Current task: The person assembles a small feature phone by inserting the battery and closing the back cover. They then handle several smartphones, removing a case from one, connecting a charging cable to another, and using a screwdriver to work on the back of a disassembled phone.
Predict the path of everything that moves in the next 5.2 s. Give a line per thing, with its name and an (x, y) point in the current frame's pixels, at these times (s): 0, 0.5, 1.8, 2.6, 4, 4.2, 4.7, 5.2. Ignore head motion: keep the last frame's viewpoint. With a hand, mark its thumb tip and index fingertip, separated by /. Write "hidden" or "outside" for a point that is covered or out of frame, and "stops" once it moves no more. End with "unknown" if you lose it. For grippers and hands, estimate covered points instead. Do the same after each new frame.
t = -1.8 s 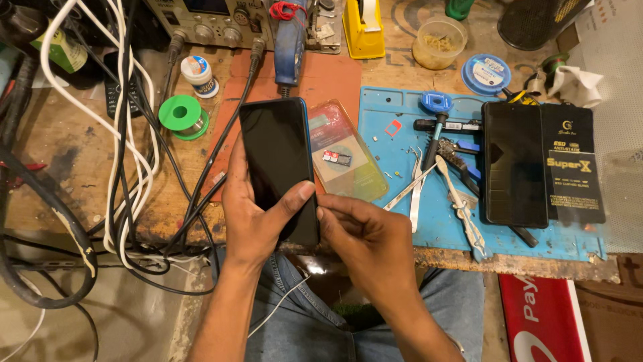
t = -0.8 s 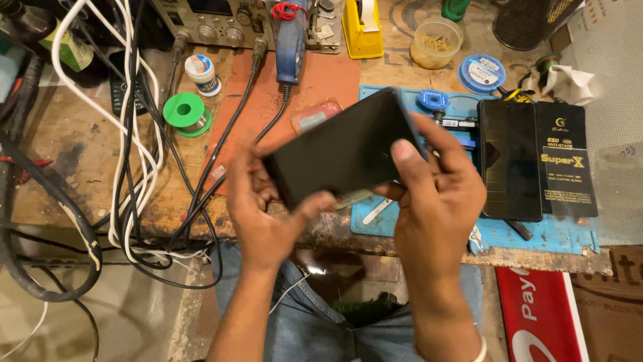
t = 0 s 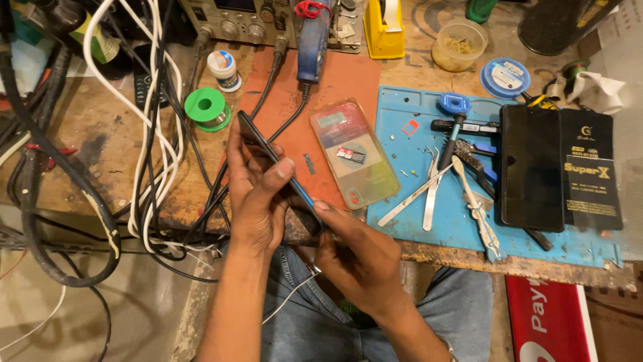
blue Vivo smartphone body: (279, 171) (290, 179) (352, 155) (353, 149) stops
black charging cable: hidden hidden hidden hidden (175, 260) (196, 282) (210, 325) (229, 343)
left hand: (288, 167)/(240, 114) (302, 173)/(247, 112) (330, 139)/(296, 100) (171, 297)/(180, 295) (184, 261)/(179, 247) (186, 294)/(203, 286) (154, 300)/(162, 270) outside
right hand: (324, 238)/(324, 207) (342, 227)/(342, 207) (350, 201)/(394, 137) (373, 188)/(405, 157) (393, 191)/(405, 178) (320, 279)/(324, 280) (278, 355)/outside outside

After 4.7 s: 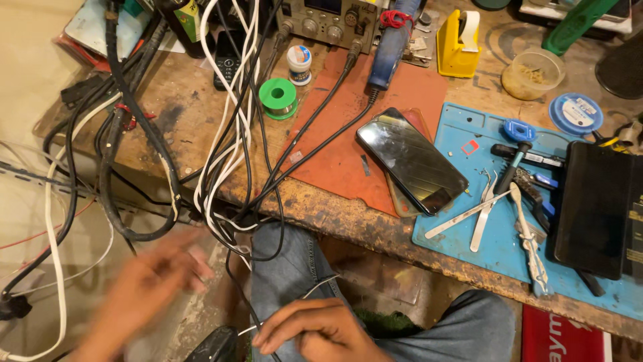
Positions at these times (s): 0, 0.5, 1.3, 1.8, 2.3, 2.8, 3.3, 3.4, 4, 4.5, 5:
cracked smartphone with light blue back: (100, 28) (100, 28) (103, 26) (45, 9) (87, 37) (142, 107) (148, 126) (148, 128) (145, 134) (149, 144) (117, 123)
black charging cable: (246, 302) (258, 322) (242, 337) (266, 343) (288, 348) (231, 213) (219, 207) (221, 206) (223, 210) (224, 218) (171, 233)
left hand: (191, 268)/(202, 242) (73, 5)/(48, 8) (94, 15)/(87, 31) outside (123, 78)/(123, 47) (94, 101)/(167, 75) (101, 116)/(175, 84) (104, 119)/(180, 87) (103, 132)/(176, 96) (111, 146)/(190, 109) (79, 114)/(153, 95)
right hand: (304, 344)/(272, 350) outside outside (290, 360)/(268, 354) (273, 355)/(263, 338) (240, 224)/(236, 217) (228, 211)/(227, 203) (227, 213)/(228, 205) (230, 218)/(230, 209) (231, 223)/(230, 214) (277, 245)/(282, 221)

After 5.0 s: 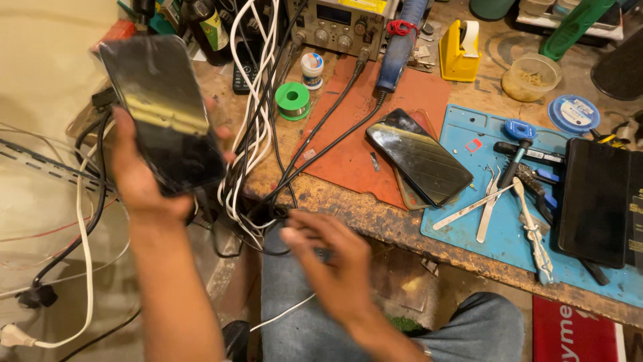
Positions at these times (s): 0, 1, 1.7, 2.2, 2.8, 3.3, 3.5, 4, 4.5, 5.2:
blue Vivo smartphone body: (419, 157) (419, 157) (419, 157) (419, 157) (419, 157) (419, 157) (419, 157) (411, 158) (430, 140) (374, 145)
cracked smartphone with light blue back: (161, 113) (198, 106) (211, 98) (211, 97) (206, 101) (187, 93) stops
black charging cable: (206, 209) (128, 130) stops
left hand: (115, 113)/(179, 98) (187, 85)/(183, 88) (230, 116)/(189, 82) (230, 116)/(188, 96) (219, 130)/(171, 66) (188, 125)/(171, 57) (190, 122)/(175, 59) (280, 144)/(268, 114) (410, 167)/(394, 141) (403, 163)/(365, 104)
right hand: (291, 237)/(295, 215) (401, 208)/(409, 204) (397, 211)/(406, 206) (395, 213)/(404, 208) (390, 213)/(400, 212) (391, 214)/(400, 214) (391, 215)/(400, 215) (409, 197)/(456, 150) (413, 182)/(487, 133) (407, 214)/(415, 178)

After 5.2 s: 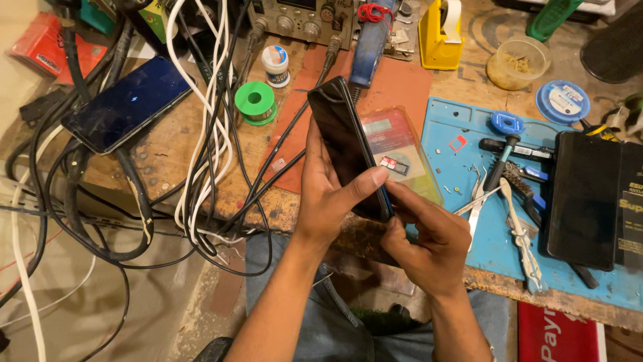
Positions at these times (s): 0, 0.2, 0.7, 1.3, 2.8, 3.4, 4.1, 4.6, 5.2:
blue Vivo smartphone body: (350, 149) (349, 151) (378, 160) (403, 160) (379, 152) (371, 166) (380, 180) (375, 178) (360, 171)
blue Vivo back cover: hidden hidden hidden hidden hidden hidden (411, 160) (405, 172) (380, 171)
left hand: (381, 172)/(337, 102) (380, 175)/(336, 98) (401, 203)/(349, 102) (411, 216)/(377, 105) (394, 152)/(349, 115) (393, 186)/(332, 113) (406, 212)/(342, 115) (387, 205)/(336, 116) (383, 190)/(330, 120)
right hand: (390, 219)/(396, 182) (393, 218)/(399, 177) (408, 164)/(427, 105) (449, 139)/(454, 120) (432, 210)/(443, 188) (412, 246)/(417, 198) (408, 168)/(403, 139) (399, 208)/(395, 173) (385, 231)/(394, 189)

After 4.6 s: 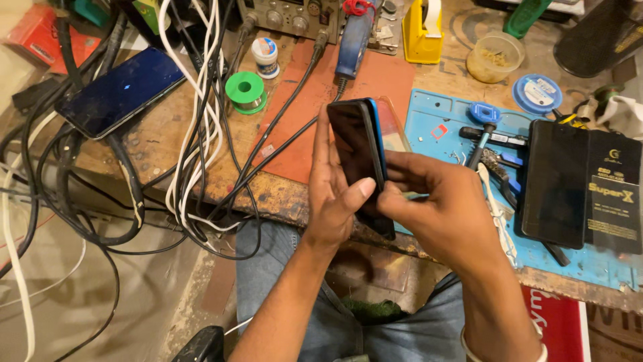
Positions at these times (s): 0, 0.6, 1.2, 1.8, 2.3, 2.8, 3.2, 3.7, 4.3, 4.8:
blue Vivo smartphone body: (360, 163) (346, 156) (300, 160) (320, 171) (318, 171) (323, 169) (387, 201) (380, 213) (379, 215) (364, 239)
blue Vivo back cover: (379, 141) (356, 141) (321, 157) (390, 129) (382, 133) stops
left hand: (370, 186)/(322, 105) (367, 173)/(317, 109) (299, 176)/(337, 124) (286, 181)/(313, 112) (283, 184)/(301, 115) (298, 191)/(315, 122) (357, 246)/(374, 225) (357, 258)/(369, 234) (357, 260)/(371, 235) (321, 267)/(381, 231)
right hand: (382, 191)/(379, 159) (369, 212)/(378, 173) (325, 201)/(366, 149) (385, 161)/(433, 129) (373, 220)/(396, 180) (373, 222)/(396, 174) (465, 173)/(482, 141) (433, 198)/(429, 171) (429, 203)/(428, 172) (404, 224)/(411, 192)

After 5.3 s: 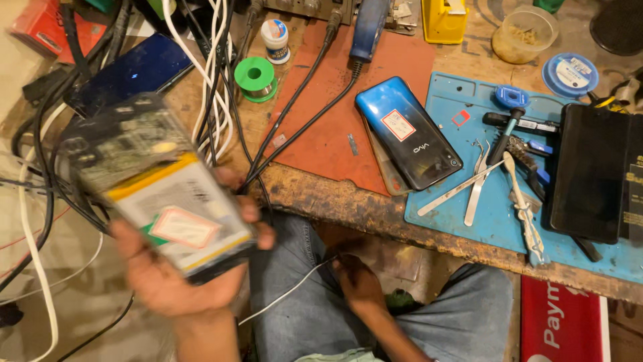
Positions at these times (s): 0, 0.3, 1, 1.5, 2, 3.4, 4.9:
blue Vivo smartphone body: (161, 189) (88, 219) (64, 249) (48, 284) (187, 260) (147, 240) (348, 185)
white multi-head charging cable: (213, 126) (213, 126) (213, 126) (213, 126) (193, 155) (263, 289) (279, 265)
thin white wire: (289, 290) (289, 290) (267, 285) (275, 269) hidden hidden hidden
left hand: (109, 226)/(188, 170) (26, 268)/(97, 203) (4, 297)/(64, 233) outside/(39, 268) (138, 278)/(200, 229) (102, 262)/(138, 207) (303, 179)/(369, 160)
right hand: (336, 262)/(340, 252) (302, 246)/(306, 238) (317, 279)/(314, 271) (211, 292)/(209, 286) (230, 253)/(227, 239) (469, 351)/(454, 336) (405, 278)/(386, 248)

